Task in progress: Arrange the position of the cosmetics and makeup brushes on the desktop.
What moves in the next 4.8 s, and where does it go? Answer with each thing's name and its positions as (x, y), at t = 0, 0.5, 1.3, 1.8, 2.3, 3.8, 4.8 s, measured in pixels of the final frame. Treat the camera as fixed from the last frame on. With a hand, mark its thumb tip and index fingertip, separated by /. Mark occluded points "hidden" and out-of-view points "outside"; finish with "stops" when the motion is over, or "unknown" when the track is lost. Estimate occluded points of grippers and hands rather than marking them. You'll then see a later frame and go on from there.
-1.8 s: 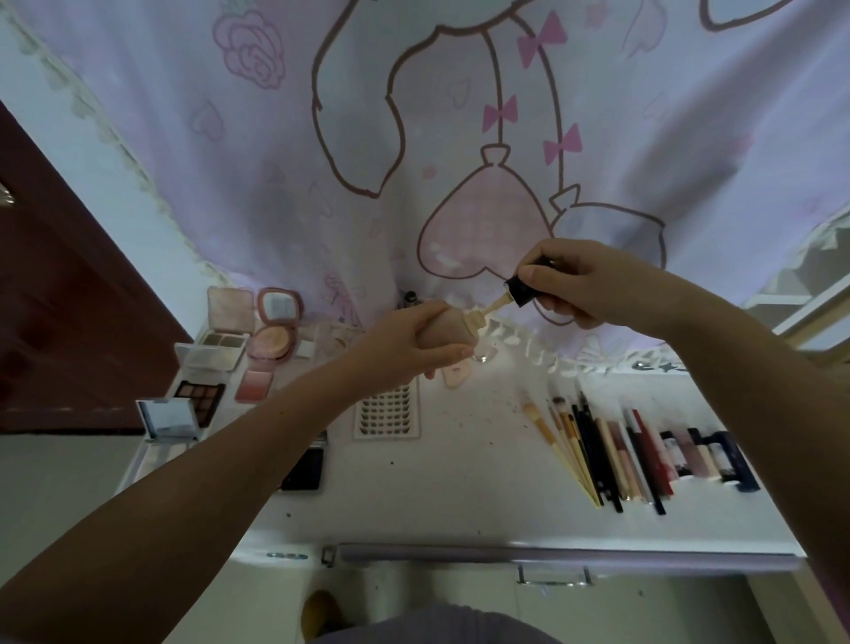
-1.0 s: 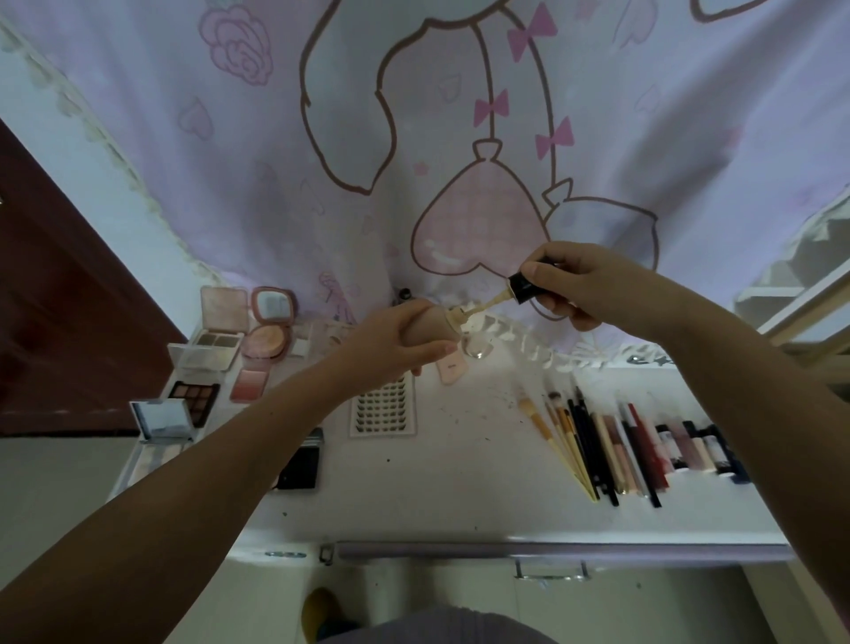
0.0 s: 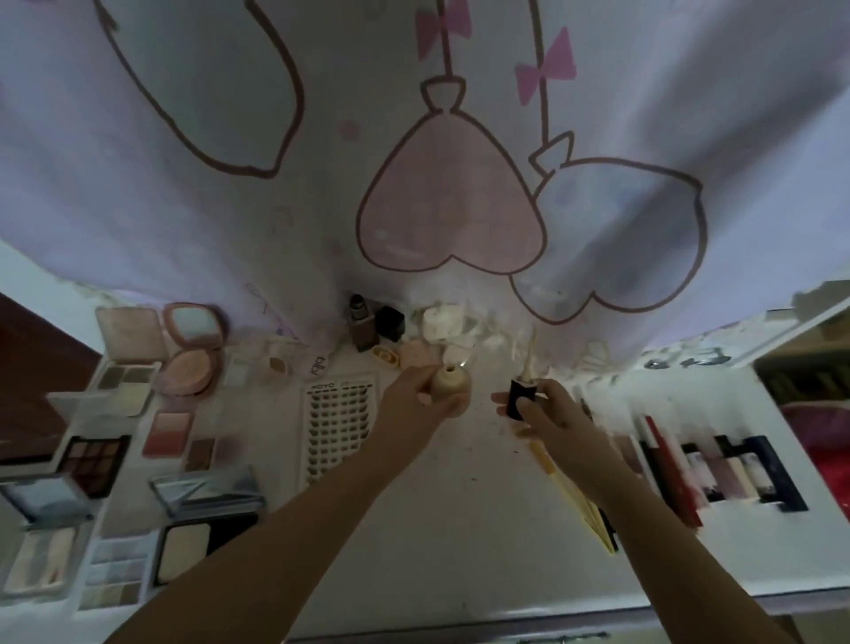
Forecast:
beige foundation bottle: (450, 382) (458, 366) (450, 364) stops
black foundation cap with applicator: (522, 396) (488, 371) (479, 367) stops
large yellow brush with tan bristles: (571, 494) (567, 489) (561, 481) (498, 501) (406, 501) stops
thin yellow brush: hidden hidden (580, 488) (567, 486) (442, 462) (439, 514) (439, 514)
yellow brush with dark bristles: (582, 478) (582, 478) (582, 478) (582, 478) (582, 478) (481, 472) (445, 504)
small black brush with gold ferrule: (593, 496) (593, 496) (593, 496) (593, 496) (593, 496) (517, 499) (496, 509)
left hand: (458, 397)/(453, 375) (471, 373)/(453, 366) (536, 443)/(521, 447) (501, 458)/(481, 450) (417, 454)/(397, 446) (480, 486)/(460, 482) (603, 519)/(579, 503)
right hand: (518, 397)/(510, 388) (482, 375)/(485, 374) (567, 441)/(562, 446) (542, 440)/(556, 440) (439, 448)/(451, 455) (499, 444)/(511, 454) (576, 407)/(580, 410)

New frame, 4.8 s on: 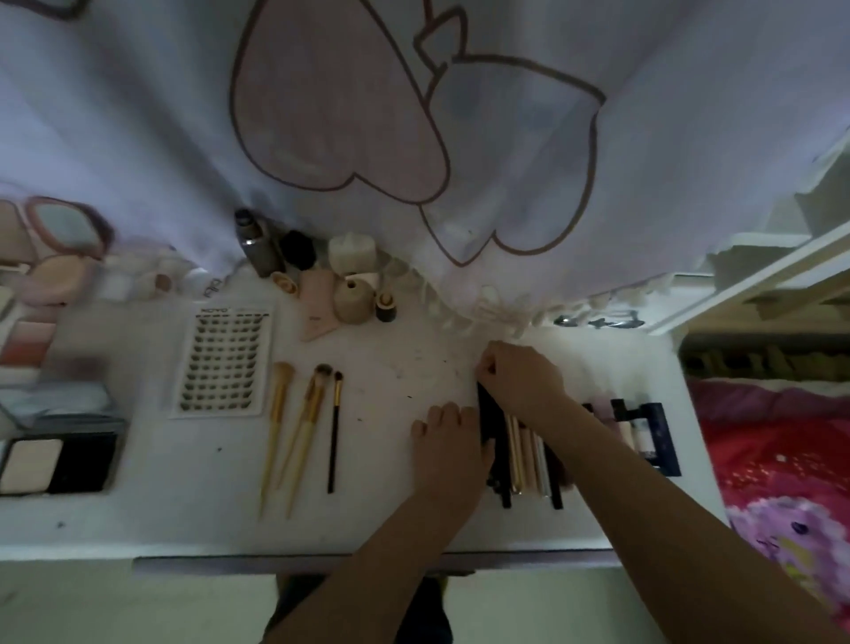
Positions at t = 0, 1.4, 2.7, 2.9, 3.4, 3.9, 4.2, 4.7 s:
slim black eyeliner pen: (486, 422) (362, 444) (343, 446) stops
short black eyeliner cap: hidden (416, 407) (354, 435) stops
black liquid eyeliner pen: (495, 438) (495, 438) (495, 438) (495, 431) (436, 420) (411, 441) (353, 453) (396, 423)
black liquid eyeliner cap: hidden hidden hidden hidden (479, 424) (461, 486) (509, 452) (423, 434)
left hand: (489, 469)/(468, 453) (362, 431)/(373, 451) (499, 415)/(486, 412) (486, 413)/(475, 414) (435, 409)/(423, 406) (409, 426)/(394, 428) (337, 442)/(331, 469) (390, 419)/(382, 434)
right hand: (480, 358)/(488, 361) (426, 396)/(418, 393) (496, 375)/(494, 384) (490, 375)/(491, 385) (455, 379)/(469, 403) (446, 410)/(440, 437) (494, 379)/(486, 400) (420, 406)/(439, 424)

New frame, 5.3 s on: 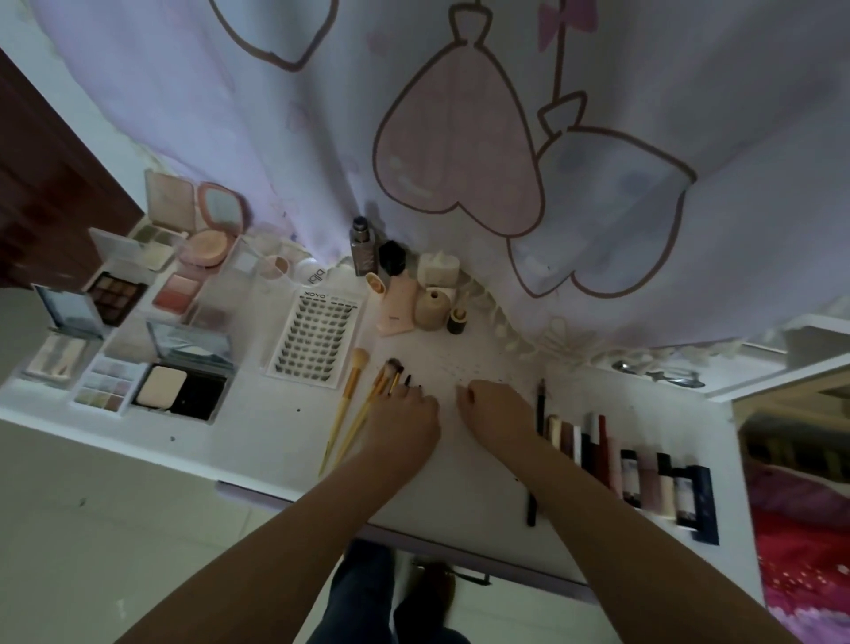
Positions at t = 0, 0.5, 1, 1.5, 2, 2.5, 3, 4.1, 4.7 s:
black liquid eyeliner pen: (416, 426) (391, 436) stops
black liquid eyeliner cap: (447, 415) (423, 407) stops
long black eyebrow pencil: (537, 451) (538, 453) (451, 471) (402, 486) (443, 449) (422, 432) (414, 431) stops
clear pencil cap: hidden hidden (487, 397) (522, 394) (492, 399) (463, 403) (437, 407) stops
cream-gold mascara tube: (554, 433) (554, 433) (554, 433) (554, 433) (554, 433) (554, 433) (571, 476) (555, 547) (531, 522)
left hand: (432, 401)/(424, 399) (529, 429)/(512, 427) (473, 435)/(453, 458) (426, 453)/(415, 482) (442, 420)/(438, 433) (409, 397)/(409, 400) (548, 452)/(534, 452) (497, 403)/(472, 412) (499, 404)/(471, 415)
right hand: (461, 380)/(471, 403) (538, 375)/(546, 391) (485, 378)/(480, 401) (525, 376)/(520, 393) (483, 419)/(493, 421) (443, 408)/(438, 414) (557, 398)/(561, 404) (516, 365)/(525, 417) (514, 384)/(523, 412)

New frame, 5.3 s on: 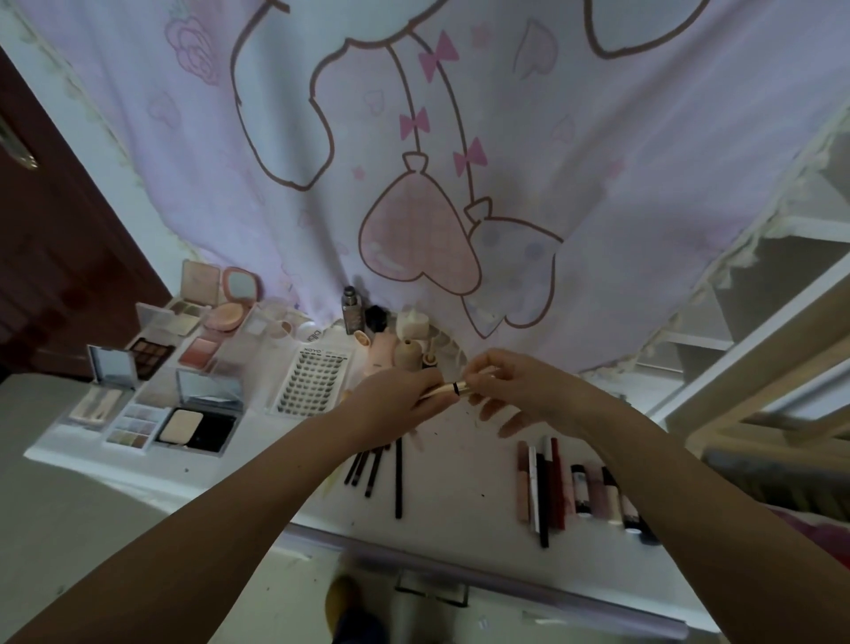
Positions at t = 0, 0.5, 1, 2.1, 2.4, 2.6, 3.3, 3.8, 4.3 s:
cream-gold mascara tube: (440, 392) (429, 391) (388, 409) (413, 412) stops
mascara wand with cream-gold handle: (475, 384) (491, 363) (501, 386) (419, 411) (427, 413) stops
dusty pink cosmetic tube: (523, 491) (523, 491) (523, 491) (523, 491) (523, 491) (523, 491) (476, 454) (471, 433) (493, 427)
applicator wand with dusty pink handle: (522, 455) (522, 455) (522, 455) (522, 455) hidden hidden hidden (483, 423) (511, 422)
left hand: (454, 392)/(434, 398) (442, 383)/(426, 409) (393, 406)/(388, 430) (421, 422)/(403, 421) (450, 438)/(435, 441) (517, 459)/(504, 463) (481, 457)/(470, 449) (468, 437)/(465, 444) (487, 431)/(479, 444)
right hand: (461, 372)/(466, 388) (493, 362)/(488, 365) (512, 390)/(512, 391) (425, 444)/(436, 455) (476, 425)/(483, 439) (526, 433)/(529, 442) (473, 426)/(488, 442) (471, 403)/(491, 432) (501, 398)/(512, 440)

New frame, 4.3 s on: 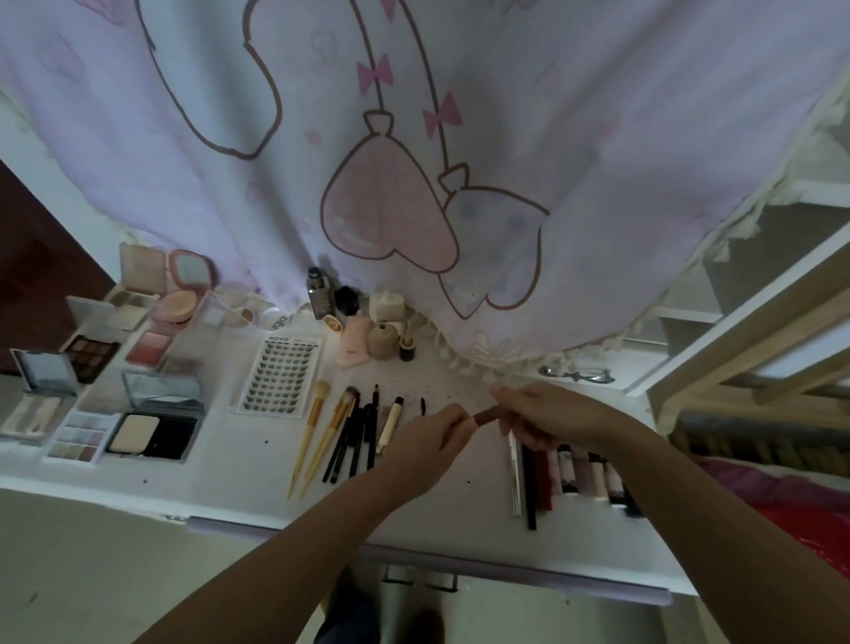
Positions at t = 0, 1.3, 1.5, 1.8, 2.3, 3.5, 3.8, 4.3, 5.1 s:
dusty pink cosmetic tube: (478, 420) (397, 415) (422, 430) (426, 427) (413, 427) (406, 447) stops
applicator wand with dusty pink handle: (497, 412) (509, 419) (489, 443) (452, 429) (420, 417) (431, 387) stops
slim white mascara tube: (515, 475) (515, 475) (515, 475) (515, 475) (515, 475) (469, 427) (449, 405) (459, 416) (447, 411)
mascara wand with white handle: hidden hidden hidden hidden hidden (502, 394) (493, 400) (531, 440) (513, 449)
left hand: (471, 421)/(463, 435) (400, 415)/(406, 431) (424, 424)/(425, 441) (425, 420)/(411, 427) (409, 433)/(394, 435) (463, 433)/(456, 438) (443, 403)/(430, 408) (453, 415)/(438, 424) (447, 409)/(433, 413)
right hand: (486, 387)/(499, 431) (530, 431)/(516, 425) (500, 467)/(491, 471) (453, 445)/(458, 458) (419, 431)/(430, 451) (497, 396)/(500, 422) (464, 374)/(478, 409) (476, 389)/(484, 430) (475, 392)/(483, 412)

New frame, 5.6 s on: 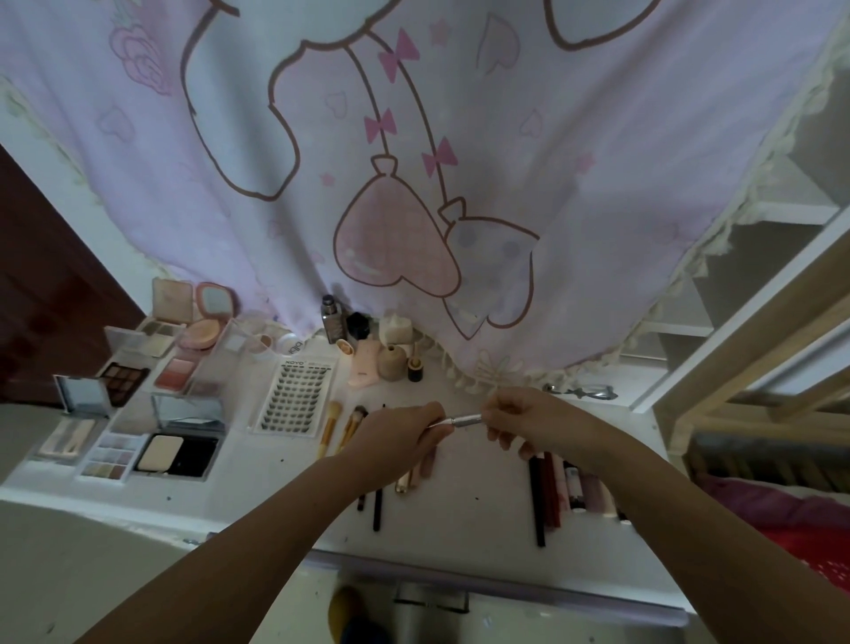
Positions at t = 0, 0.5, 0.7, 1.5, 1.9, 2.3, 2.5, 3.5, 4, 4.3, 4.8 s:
slim white mascara tube: (450, 422) (444, 425) (423, 429) (453, 446) (443, 452) (435, 464) (431, 470) (431, 470) hidden hidden hidden
mascara wand with white handle: (477, 418) (471, 422) (487, 416) (477, 457) (458, 459) (446, 422) stops
thick black makeup pen: (537, 501) (537, 501) (537, 501) (537, 501) (537, 501) (537, 501) (537, 501) (471, 426) (461, 456) (467, 467) (458, 469)
black makeup pen cap: hidden hidden hidden hidden hidden hidden hidden (490, 428) (504, 460) (494, 472) (468, 463)
left hand: (450, 421)/(437, 424) (450, 424)/(438, 425) (431, 424)/(420, 429) (453, 442)/(436, 443) (447, 445)/(427, 435) (455, 443)/(448, 450) (522, 486)/(518, 496) (452, 428)/(448, 430) (463, 442)/(463, 444) (474, 440)/(460, 448) (461, 432)/(442, 430)
right hand: (478, 408)/(477, 423) (465, 405)/(471, 434) (489, 408)/(498, 425) (470, 468)/(477, 476) (450, 461)/(459, 476) (481, 443)/(489, 457) (540, 436)/(541, 452) (484, 407)/(485, 441) (497, 445)/(497, 456) (491, 450)/(500, 469) (467, 450)/(476, 467)

